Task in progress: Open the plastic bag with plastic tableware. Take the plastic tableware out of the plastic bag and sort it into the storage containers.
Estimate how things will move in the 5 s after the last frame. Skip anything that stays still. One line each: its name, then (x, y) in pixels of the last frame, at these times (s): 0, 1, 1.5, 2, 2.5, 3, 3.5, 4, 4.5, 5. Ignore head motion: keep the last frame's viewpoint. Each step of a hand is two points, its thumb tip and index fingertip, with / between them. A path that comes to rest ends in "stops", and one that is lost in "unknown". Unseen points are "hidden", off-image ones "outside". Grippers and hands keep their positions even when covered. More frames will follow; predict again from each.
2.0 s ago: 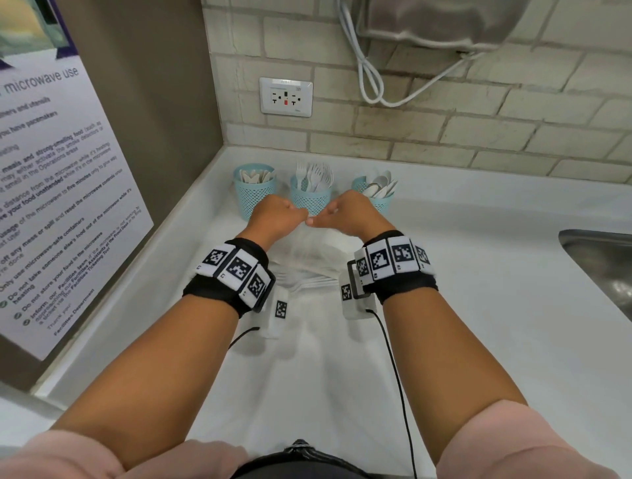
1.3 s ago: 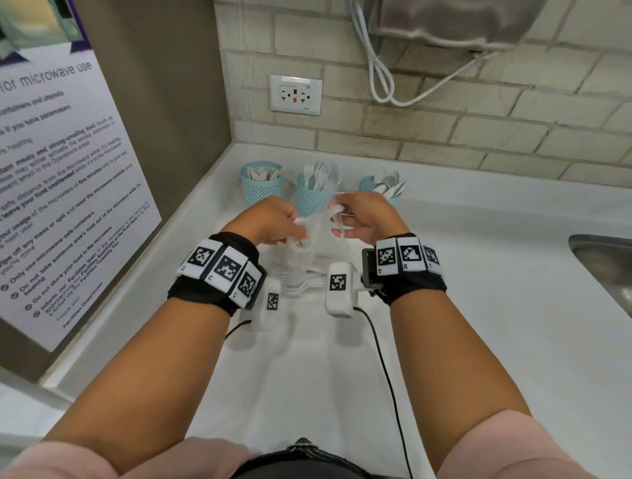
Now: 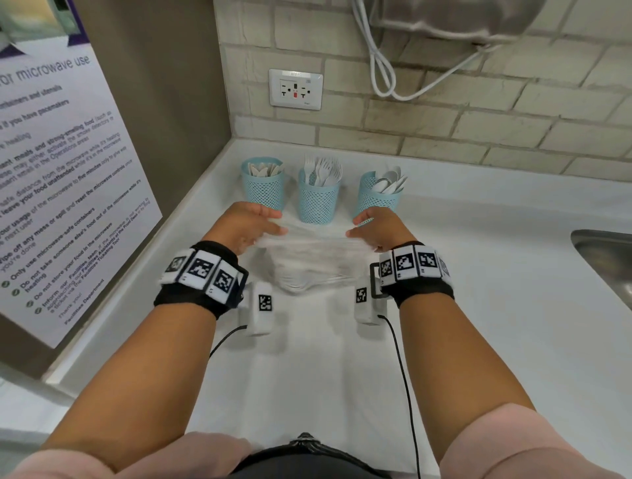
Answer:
clear plastic bag of cutlery: (310, 263) (310, 257) (311, 258) (309, 257) (309, 260) (305, 259) (308, 260) (307, 254) (309, 259) (297, 259)
left hand: (285, 230)/(282, 217) (259, 229)/(263, 224) (279, 229)/(276, 215) (264, 228)/(267, 229) (276, 231)/(264, 226) (263, 240)/(265, 240) (271, 233)/(266, 231) (260, 247)/(267, 241) (259, 241)/(265, 241) (273, 256)/(280, 246)
right hand: (346, 233)/(355, 224) (366, 239)/(367, 231) (348, 226)/(353, 235) (362, 244)/(360, 233) (349, 222)/(359, 237) (358, 240)/(356, 236) (351, 221)/(368, 229) (350, 232)/(351, 237) (360, 237)/(356, 245) (321, 254)/(311, 252)

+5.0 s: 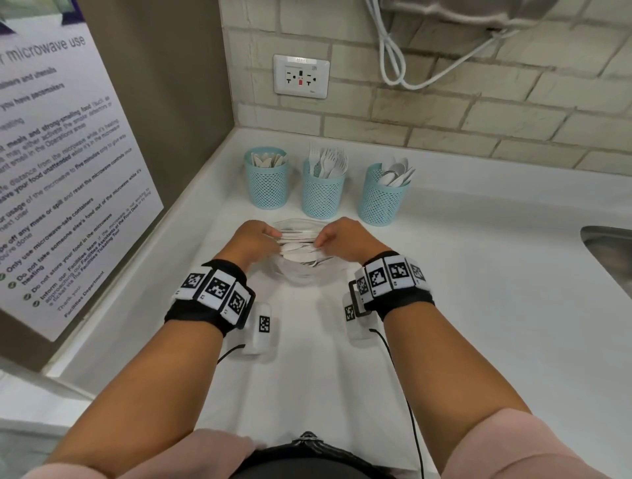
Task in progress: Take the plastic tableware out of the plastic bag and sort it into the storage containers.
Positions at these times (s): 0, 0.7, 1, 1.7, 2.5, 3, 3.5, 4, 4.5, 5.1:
bunch of white plastic knives: hidden hidden hidden hidden hidden hidden (324, 205) (326, 197) (322, 210) (318, 218)
bunch of white plastic forks: hidden hidden hidden hidden hidden hidden (311, 208) (314, 204) (304, 217) (296, 222)
left hand: (276, 249)/(283, 239) (272, 249)/(280, 223) (271, 248)/(280, 223) (271, 252)/(280, 227) (267, 260)/(278, 227) (265, 256)/(278, 227) (301, 233)/(297, 208) (323, 207)/(332, 221) (316, 223)/(327, 220) (310, 230)/(320, 222)
right hand: (325, 248)/(315, 246) (303, 267)/(311, 249) (306, 266)/(311, 251) (300, 252)/(307, 246) (299, 274)/(294, 270) (289, 271)/(287, 266) (308, 198)/(303, 193) (313, 183)/(301, 184) (312, 189)/(301, 201) (322, 199)/(321, 202)

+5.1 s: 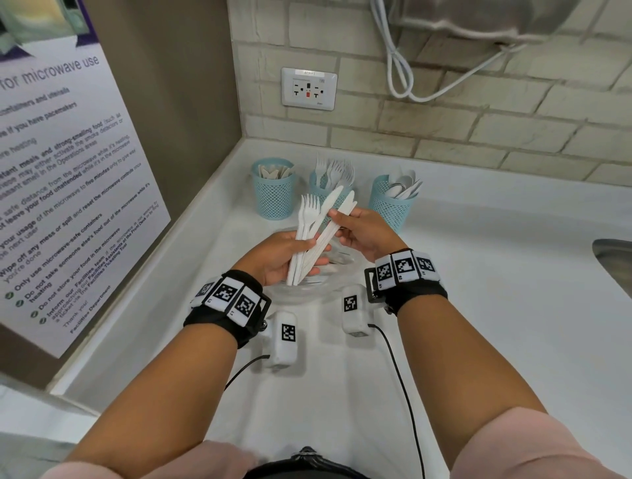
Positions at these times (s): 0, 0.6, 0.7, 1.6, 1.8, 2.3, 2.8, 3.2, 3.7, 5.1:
clear plastic bag of cutlery: (314, 275) (314, 275) (314, 275) (314, 275) (314, 275) (314, 275) (314, 275) (314, 275) (307, 268) (298, 267)
bunch of white plastic knives: (324, 231) (315, 222) (311, 216) (282, 154) hidden hidden hidden hidden hidden hidden
bunch of white plastic forks: (302, 235) (296, 227) (291, 223) (258, 202) (260, 203) (276, 205) (295, 212) (319, 209) (366, 153) hidden
left hand: (317, 243)/(326, 235) (305, 228)/(315, 228) (298, 222)/(309, 223) (255, 194)/(274, 199) (254, 190)/(277, 200) (271, 188)/(293, 196) (294, 200)/(306, 202) (312, 211)/(317, 220) (280, 235)/(289, 236) (269, 258)/(284, 232)
right hand: (329, 212)/(328, 215) (323, 198)/(323, 194) (317, 192)/(319, 188) (274, 143)/(281, 141) (282, 140)/(276, 127) (277, 145)/(285, 146) (308, 188)/(304, 178) (329, 193)/(328, 184) (374, 142)/(366, 140) (305, 276)/(305, 260)

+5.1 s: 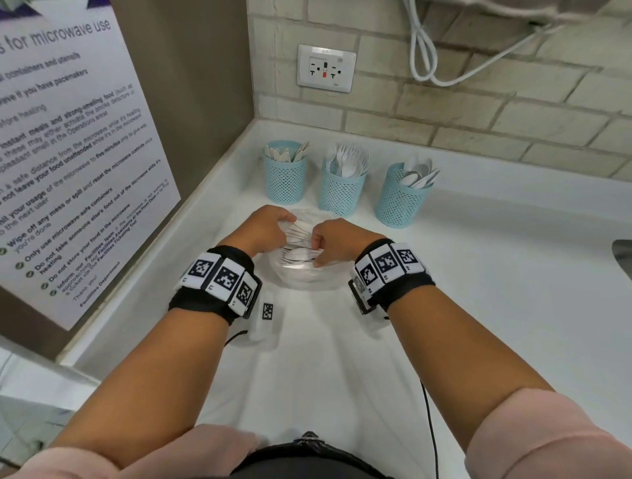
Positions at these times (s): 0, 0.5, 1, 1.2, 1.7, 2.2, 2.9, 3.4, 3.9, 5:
clear plastic bag of cutlery: (307, 253) (306, 254) (306, 254) (306, 254) (308, 254) (308, 254) (312, 254) (323, 255) stops
bunch of white plastic spoons: hidden hidden hidden hidden hidden hidden (305, 241) (336, 179) (336, 201) (328, 206)
pair of white plastic knives: hidden hidden hidden hidden hidden hidden hidden (319, 178) (321, 204) (313, 217)
left hand: (278, 243)/(294, 217) (276, 243)/(295, 220) (278, 242)/(293, 220) (278, 239)/(295, 219) (279, 239)/(295, 218) (280, 239)/(293, 218) (276, 237)/(292, 218) (317, 225)/(312, 201) (330, 212)/(342, 224) (325, 218)/(337, 222)
right hand: (314, 262)/(315, 246) (317, 264)/(312, 250) (313, 253)/(307, 243) (316, 257)/(311, 249) (314, 244)/(319, 241) (310, 242)/(315, 237) (310, 253)/(316, 254) (320, 178)/(317, 172) (323, 183)/(309, 179) (321, 186)/(305, 200)

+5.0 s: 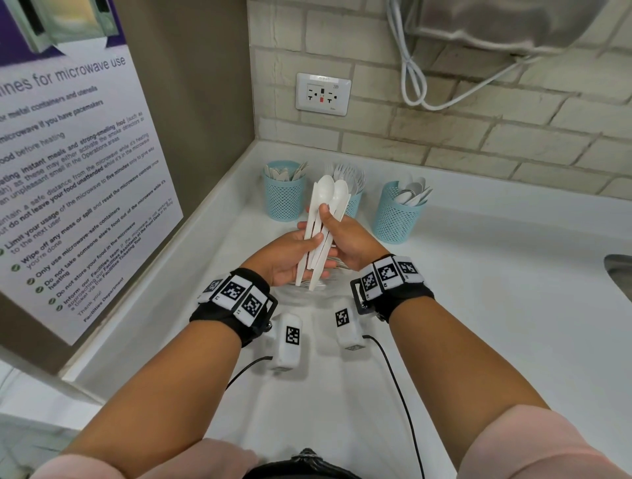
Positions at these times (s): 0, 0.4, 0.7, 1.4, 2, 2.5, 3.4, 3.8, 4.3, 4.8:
clear plastic bag of cutlery: (316, 277) (316, 277) (316, 277) (316, 277) (316, 277) (316, 277) (311, 262) (310, 264) (308, 269) (303, 269)
bunch of white plastic spoons: (325, 223) (322, 230) (322, 228) (424, 163) hidden hidden hidden hidden hidden hidden
pair of white plastic knives: (311, 234) (308, 233) (309, 231) (322, 228) (317, 228) (310, 228) (303, 151) (284, 171) hidden hidden
left hand: (323, 235)/(334, 238) (316, 236)/(325, 237) (317, 233)/(329, 238) (325, 220)/(337, 230) (321, 226)/(334, 226) (308, 215)/(327, 222) (277, 249)/(295, 246) (279, 248)/(294, 242) (276, 256)/(290, 240) (278, 268)/(293, 238)
right hand: (319, 204)/(303, 218) (335, 195)/(328, 204) (334, 192)/(335, 186) (456, 149)/(447, 144) (394, 168)/(397, 144) (325, 200)/(328, 184) (324, 132)/(318, 127) (300, 167)/(288, 162) (316, 263)/(312, 263) (308, 279)/(311, 269)

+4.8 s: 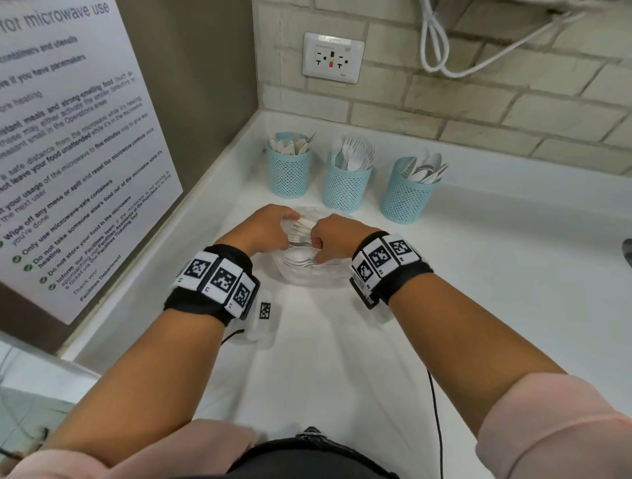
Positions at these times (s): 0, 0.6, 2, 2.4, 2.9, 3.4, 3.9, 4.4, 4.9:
clear plastic bag of cutlery: (309, 249) (311, 251) (316, 261) (315, 262) (328, 264) stops
white plastic spoon: hidden hidden (311, 260) (313, 257) (342, 190) (330, 209) (331, 210) (340, 200) (388, 168)
bunch of white plastic forks and a knife: hidden hidden hidden hidden (328, 195) (317, 204) (315, 208) (319, 210) (320, 204)
left hand: (283, 247)/(299, 216) (282, 248)/(300, 227) (284, 255)/(302, 234) (277, 252)/(297, 232) (330, 212)/(338, 213) (323, 208)/(334, 215) (318, 205)/(329, 211) (320, 209)/(329, 212) (321, 199)/(332, 207)
right hand: (314, 259)/(317, 249) (316, 265)/(315, 254) (316, 276)/(332, 262) (322, 271)/(340, 253) (324, 192)/(318, 189) (325, 180)/(314, 192) (346, 183)/(341, 179) (346, 180)/(353, 176) (421, 135)/(417, 145)

